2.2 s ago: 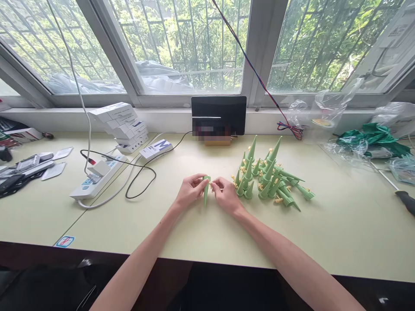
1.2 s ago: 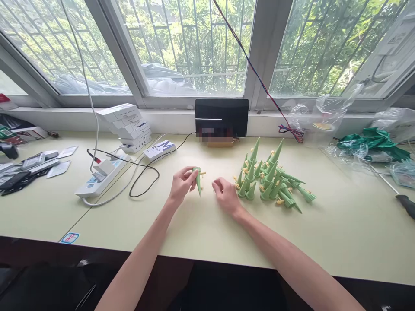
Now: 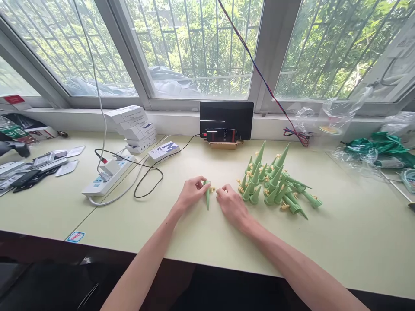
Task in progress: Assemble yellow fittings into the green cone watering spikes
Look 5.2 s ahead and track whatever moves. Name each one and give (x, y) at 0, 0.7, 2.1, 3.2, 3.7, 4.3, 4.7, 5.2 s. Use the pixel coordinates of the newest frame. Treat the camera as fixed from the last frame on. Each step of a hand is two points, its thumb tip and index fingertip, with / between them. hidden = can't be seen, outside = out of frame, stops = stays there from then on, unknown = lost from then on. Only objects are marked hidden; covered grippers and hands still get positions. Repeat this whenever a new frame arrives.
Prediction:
small yellow fitting: (215, 190) (219, 184) (219, 184) (219, 186) (222, 186) stops
left hand: (210, 185)/(209, 186) (215, 184)/(218, 186) (216, 183)/(215, 189) (215, 182)/(212, 189) (208, 178)/(208, 178) (211, 183)/(209, 184) (211, 180)/(208, 181) (213, 182)/(211, 179)
right hand: (219, 196)/(217, 197) (223, 188)/(217, 187) (222, 187)/(218, 186) (221, 188)/(218, 189) (224, 185)/(221, 187) stops

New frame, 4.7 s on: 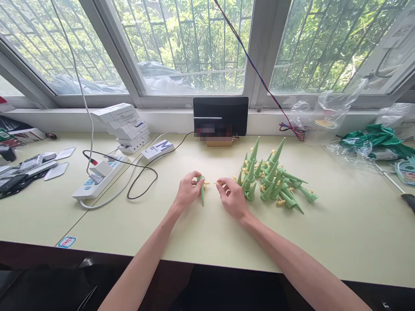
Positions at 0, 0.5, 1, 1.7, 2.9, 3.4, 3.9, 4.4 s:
left hand: (206, 179)/(204, 180) (209, 181)/(206, 177) (208, 179)/(209, 175) (207, 179)/(210, 174) (209, 180)/(213, 176) stops

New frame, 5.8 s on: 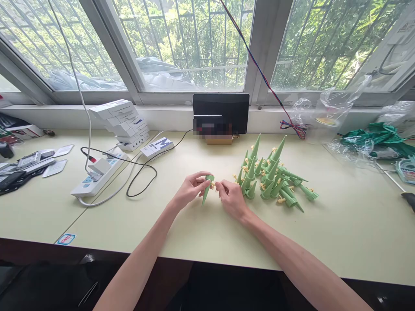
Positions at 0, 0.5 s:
right hand: (217, 183)/(219, 194) (216, 184)/(216, 187)

